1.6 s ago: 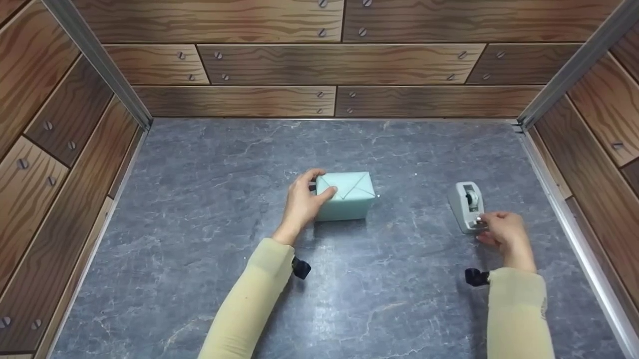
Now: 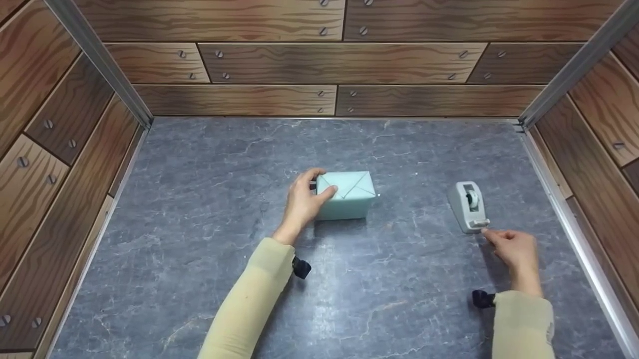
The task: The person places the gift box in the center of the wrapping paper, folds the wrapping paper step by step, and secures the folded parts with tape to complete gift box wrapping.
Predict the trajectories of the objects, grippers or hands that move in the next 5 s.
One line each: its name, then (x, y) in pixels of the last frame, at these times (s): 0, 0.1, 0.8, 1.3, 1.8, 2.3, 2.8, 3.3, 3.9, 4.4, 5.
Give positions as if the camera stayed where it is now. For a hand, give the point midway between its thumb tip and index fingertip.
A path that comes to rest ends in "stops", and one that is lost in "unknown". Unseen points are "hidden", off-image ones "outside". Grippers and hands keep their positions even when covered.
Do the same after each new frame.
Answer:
piece of clear tape: (482, 228) (482, 228) (484, 233) (447, 228) (394, 218) (355, 206) (345, 196) stops
right hand: (490, 237) (490, 236) (492, 243) (452, 235) (403, 225) (365, 212) (352, 203) stops

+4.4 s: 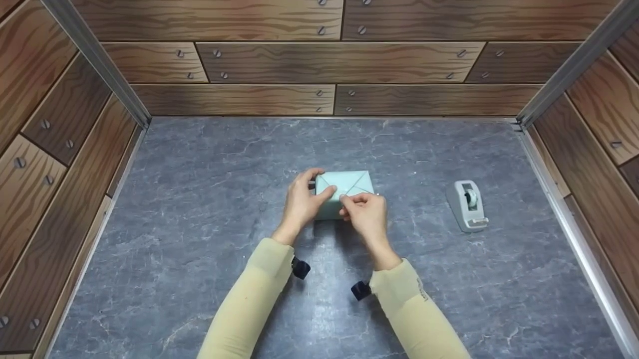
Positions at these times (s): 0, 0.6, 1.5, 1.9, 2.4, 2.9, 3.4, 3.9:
left hand: (339, 183) (339, 183) (339, 183) (339, 183) (336, 181) (331, 200) (331, 196) unknown
right hand: (351, 204) (352, 204) (351, 215) (362, 213) (379, 199) (376, 201) (374, 202) unknown

